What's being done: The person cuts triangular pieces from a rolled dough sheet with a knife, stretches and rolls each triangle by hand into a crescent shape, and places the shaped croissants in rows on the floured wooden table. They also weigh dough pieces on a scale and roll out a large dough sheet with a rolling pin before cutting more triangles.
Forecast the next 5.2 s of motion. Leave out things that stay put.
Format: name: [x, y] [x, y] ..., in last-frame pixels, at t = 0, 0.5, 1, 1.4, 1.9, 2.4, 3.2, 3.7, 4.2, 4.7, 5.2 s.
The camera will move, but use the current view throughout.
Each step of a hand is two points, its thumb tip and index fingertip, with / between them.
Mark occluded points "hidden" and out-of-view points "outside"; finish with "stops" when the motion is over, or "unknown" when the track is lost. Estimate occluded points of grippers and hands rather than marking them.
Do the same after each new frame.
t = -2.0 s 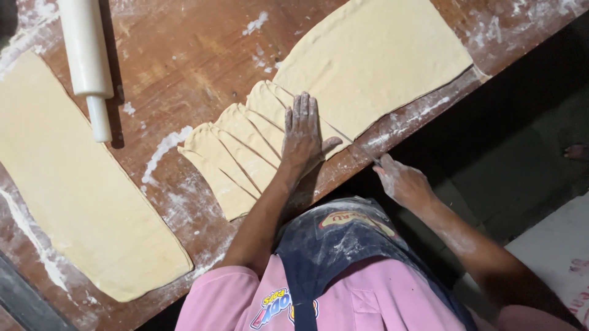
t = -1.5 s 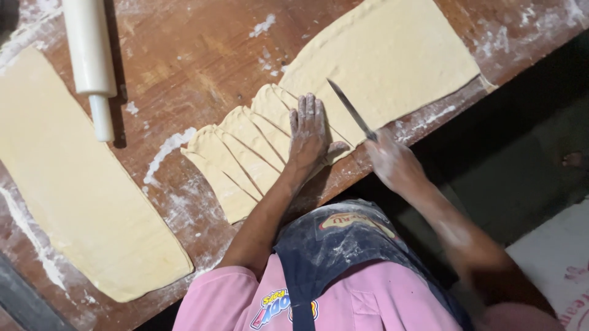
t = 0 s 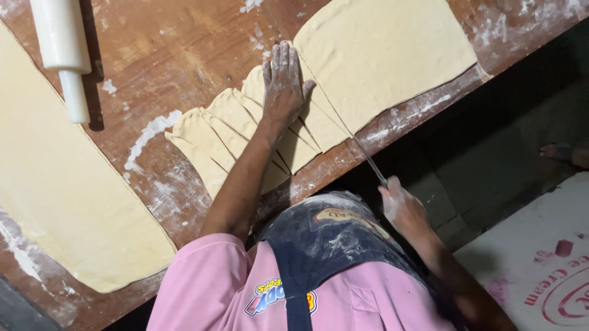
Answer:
dark-handled kitchen knife: [375, 169] [339, 80] [335, 63] [381, 116] [402, 138] [419, 105] [349, 88] [366, 141] [380, 173] [375, 103] [354, 80]
left hand: [314, 82]/[290, 49] [334, 100]/[312, 68] [339, 83]/[313, 52] [338, 76]/[311, 47] [368, 115]/[343, 63] [360, 117]/[335, 69] [339, 90]/[324, 62] [334, 88]/[314, 59] [327, 85]/[309, 58] [345, 95]/[327, 68] [346, 91]/[325, 62]
right hand: [381, 189]/[390, 190] [354, 102]/[365, 103] [348, 81]/[359, 80] [391, 134]/[400, 132] [409, 153]/[421, 154] [420, 143]/[421, 141] [355, 108]/[364, 108] [372, 163]/[379, 162] [385, 195]/[395, 194] [389, 135]/[392, 128] [365, 98]/[375, 95]

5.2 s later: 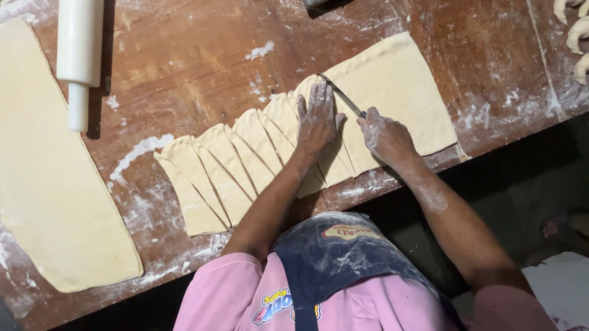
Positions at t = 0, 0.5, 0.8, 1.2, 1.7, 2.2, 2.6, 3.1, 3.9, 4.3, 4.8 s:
dark-handled kitchen knife: [352, 105] [382, 157] [386, 162] [414, 197] [375, 102] [378, 109] [396, 155] [437, 186] [393, 90] [422, 155] [427, 170]
left hand: [344, 115]/[328, 87] [341, 105]/[323, 82] [359, 122]/[344, 89] [371, 147]/[353, 98] [371, 121]/[349, 81] [370, 101]/[354, 65] [370, 97]/[354, 63] [374, 98]/[360, 68] [385, 103]/[370, 72] [381, 100]/[367, 74] [406, 150]/[393, 98]
right hand: [360, 122]/[369, 121] [387, 174]/[398, 174] [392, 179]/[403, 178] [421, 217]/[432, 220] [378, 122]/[385, 127] [382, 135]/[387, 138] [400, 179]/[410, 180] [433, 209]/[439, 211] [401, 108]/[408, 110] [427, 173]/[437, 173] [434, 194]/[444, 196]

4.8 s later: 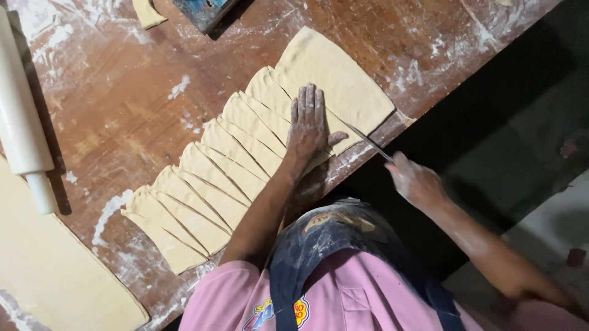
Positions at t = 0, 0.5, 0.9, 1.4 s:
dark-handled kitchen knife: [377, 148] [347, 103] [317, 70] [363, 134]
left hand: [348, 137]/[317, 93] [343, 128]/[307, 82] [323, 86]/[297, 55] [320, 85]/[291, 54]
right hand: [391, 169]/[402, 168] [355, 126]/[361, 127] [323, 91]/[333, 91] [371, 155]/[381, 155]

